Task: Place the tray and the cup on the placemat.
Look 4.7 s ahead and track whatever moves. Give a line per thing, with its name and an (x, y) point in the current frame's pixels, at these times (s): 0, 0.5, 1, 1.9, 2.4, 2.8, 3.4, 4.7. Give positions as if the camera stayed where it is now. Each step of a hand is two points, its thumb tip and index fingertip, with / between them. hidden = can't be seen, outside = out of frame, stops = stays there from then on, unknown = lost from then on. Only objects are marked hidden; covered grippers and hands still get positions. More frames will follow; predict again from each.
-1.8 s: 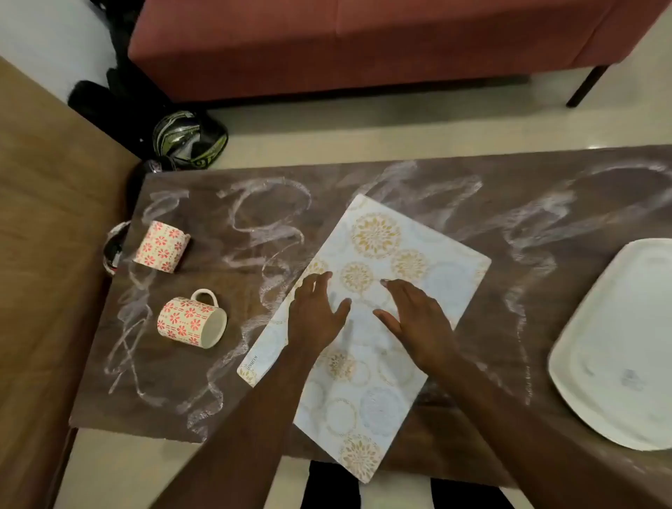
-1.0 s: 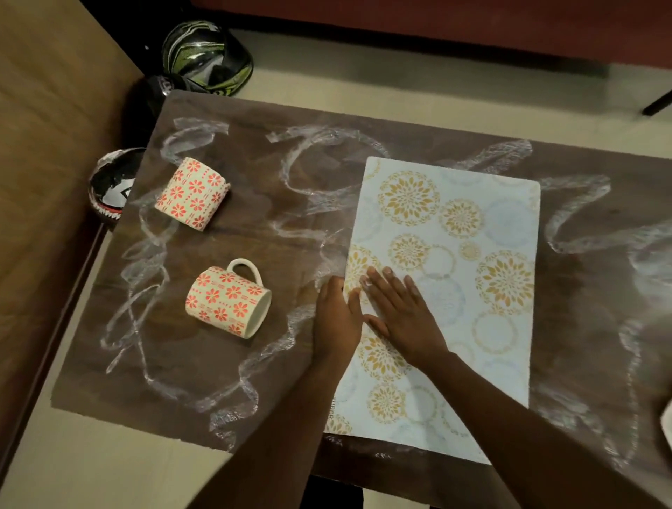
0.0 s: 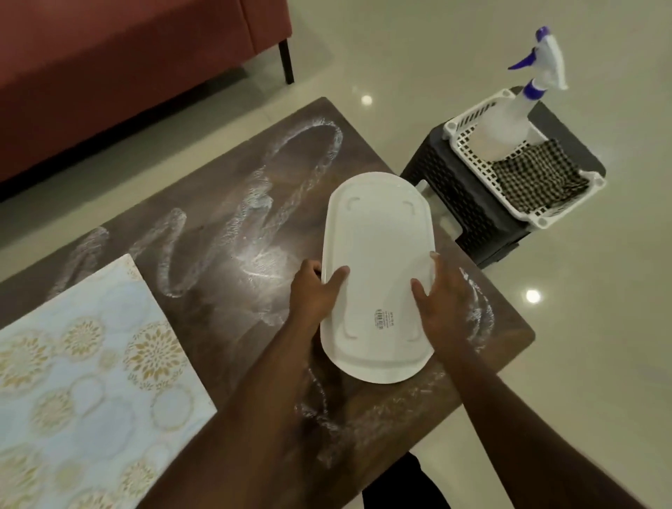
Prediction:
oval printed tray with white underside: (378, 276) (168, 317) (101, 430) (118, 434) stops
cream mug with red flowers: outside outside outside outside outside outside (51, 365) outside
left hand: (346, 269)/(326, 273) (120, 349)/(121, 321) outside outside outside outside outside/(2, 470) outside/(33, 493)
right hand: (415, 277)/(431, 257) (66, 319)/(83, 300) (43, 393)/(53, 376) outside outside outside (36, 424)/(25, 396) outside

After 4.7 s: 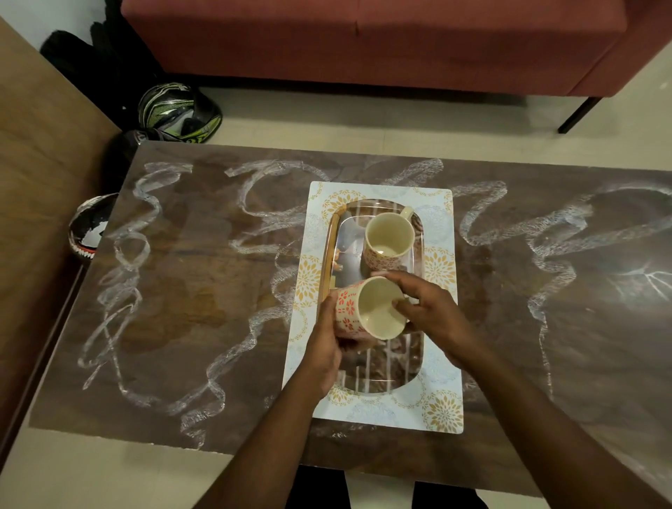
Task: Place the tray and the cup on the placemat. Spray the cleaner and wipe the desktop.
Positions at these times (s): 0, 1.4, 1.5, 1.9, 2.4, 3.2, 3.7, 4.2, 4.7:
pale blue placemat with gold floral pattern: (376, 302) (375, 303) (377, 299) (344, 297) (190, 284) (157, 271) hidden hidden hidden
oval printed tray with white underside: (375, 296) (371, 296) (373, 294) (334, 288) (176, 278) (153, 266) hidden hidden hidden
cream mug with red flowers: (388, 241) (388, 241) (391, 239) (346, 233) (184, 226) (154, 209) hidden hidden hidden
cream mug with red flowers: (370, 310) (363, 327) (365, 324) (323, 317) (144, 308) (133, 289) hidden hidden hidden
left hand: (339, 294)/(354, 299) (303, 287)/(305, 285) (304, 285)/(306, 284) (268, 285)/(272, 285) (110, 279)/(111, 277) (166, 199)/(167, 192) outside outside outside
right hand: (396, 304)/(379, 272) (454, 297)/(454, 295) (455, 295)/(450, 295) (419, 281)/(412, 283) (261, 272)/(261, 274) (331, 255)/(331, 260) outside outside outside

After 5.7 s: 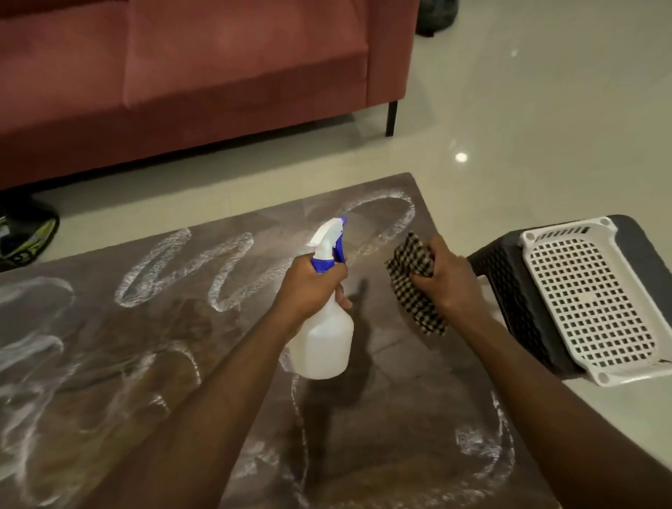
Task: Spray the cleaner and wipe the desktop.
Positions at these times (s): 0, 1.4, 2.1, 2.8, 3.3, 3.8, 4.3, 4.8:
white spray bottle with blue trigger: (321, 315) (320, 286) (315, 287) (322, 316) (321, 339) (336, 393) (342, 407) (349, 390)
black and beige checkered cloth: (417, 283) (391, 206) (387, 194) (389, 221) (379, 277) (463, 370) (486, 377) (448, 299)
left hand: (340, 274)/(341, 270) (346, 231)/(343, 237) (336, 228)/(337, 232) (341, 256)/(346, 259) (339, 289)/(341, 297) (363, 343)/(361, 355) (386, 370)/(388, 373) (393, 354)/(393, 364)
right hand: (410, 273)/(420, 257) (380, 210)/(390, 191) (375, 194)/(379, 178) (384, 229)/(386, 208) (365, 303)/(369, 278) (446, 391)/(457, 359) (468, 382)/(484, 361) (437, 316)/(448, 293)

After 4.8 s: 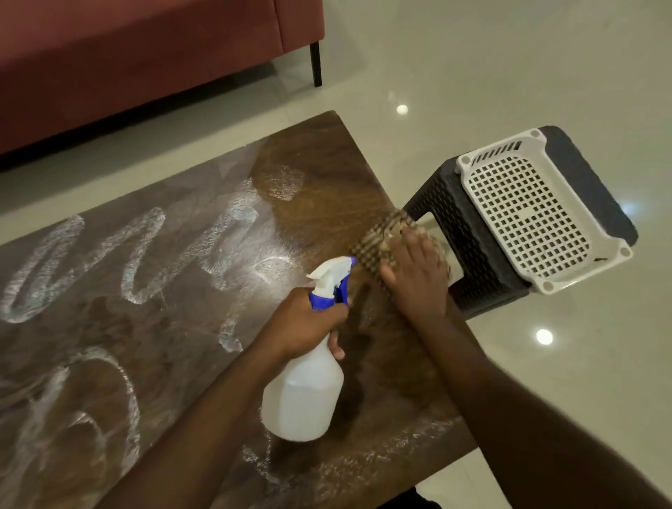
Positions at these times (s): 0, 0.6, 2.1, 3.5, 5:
white spray bottle with blue trigger: (307, 362) (320, 375) (159, 469) (140, 302) (119, 292)
black and beige checkered cloth: (394, 247) (393, 332) (328, 397) (299, 228) (219, 171)
left hand: (339, 313)/(340, 323) (344, 328)/(346, 347) (201, 396)/(194, 419) (164, 261)/(162, 265) (137, 250)/(142, 252)
right hand: (384, 265)/(392, 239) (371, 364)/(367, 329) (314, 407)/(318, 368) (278, 229)/(293, 205) (194, 177)/(204, 156)

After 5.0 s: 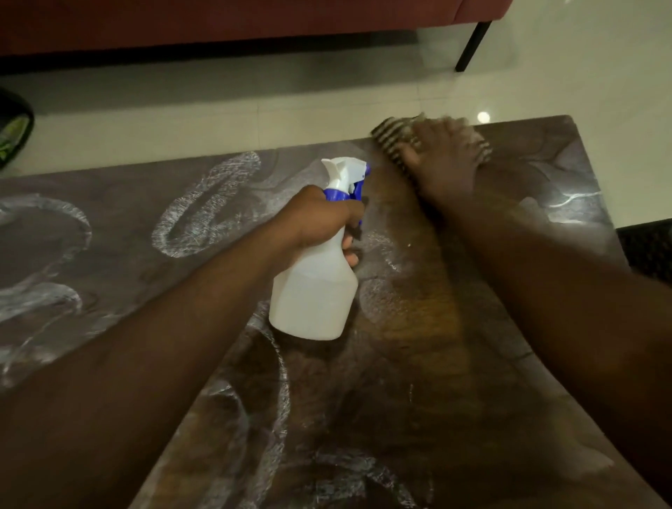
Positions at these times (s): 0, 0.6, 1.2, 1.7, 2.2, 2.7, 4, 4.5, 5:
white spray bottle with blue trigger: (318, 262) (286, 280) (255, 301) (248, 363) (238, 467) outside outside outside outside
black and beige checkered cloth: (428, 147) (384, 191) (366, 193) (351, 271) (442, 354) (442, 414) outside outside outside
left hand: (355, 221)/(354, 224) (316, 238)/(318, 243) (284, 259)/(286, 261) (277, 314)/(282, 316) (276, 396)/(273, 411) (283, 442)/(285, 440) outside outside outside
right hand: (401, 146)/(413, 123) (362, 208)/(357, 180) (338, 209)/(349, 182) (331, 306)/(334, 270) (422, 372)/(431, 335) (413, 425)/(422, 382) outside/(429, 503) outside outside/(285, 503)

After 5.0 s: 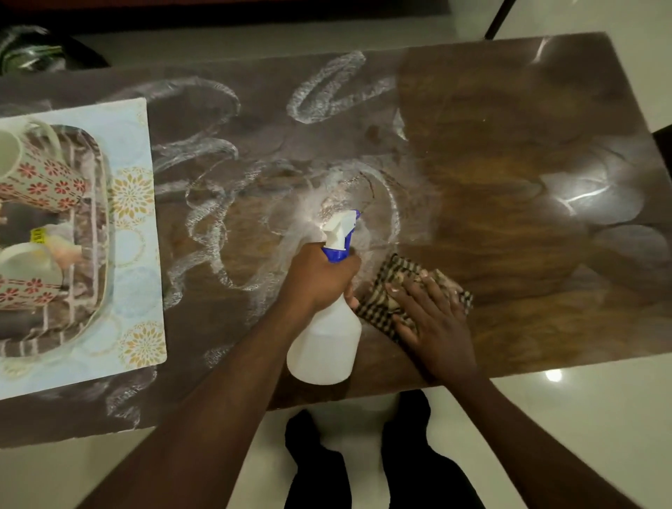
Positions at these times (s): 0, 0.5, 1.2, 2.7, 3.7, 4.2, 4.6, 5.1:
white spray bottle with blue trigger: (327, 311) (335, 260) (337, 165) (300, 171) (276, 283) (256, 335) (249, 367) (225, 396)
black and beige checkered cloth: (413, 299) (414, 256) (394, 119) (350, 62) (391, 236) (358, 262) (356, 293) (303, 315)
left hand: (352, 264)/(351, 276) (361, 214)/(360, 223) (358, 138)/(362, 141) (317, 131)/(318, 141) (294, 241)/(297, 244) (281, 287)/(288, 290) (275, 321)/(282, 317) (248, 341)/(255, 342)
right hand: (400, 321)/(399, 289) (401, 259)/(403, 232) (364, 137)/(369, 120) (324, 78)/(324, 61) (377, 246)/(377, 222) (337, 274)/(345, 252) (339, 306)/(347, 277) (278, 346)/(277, 315)

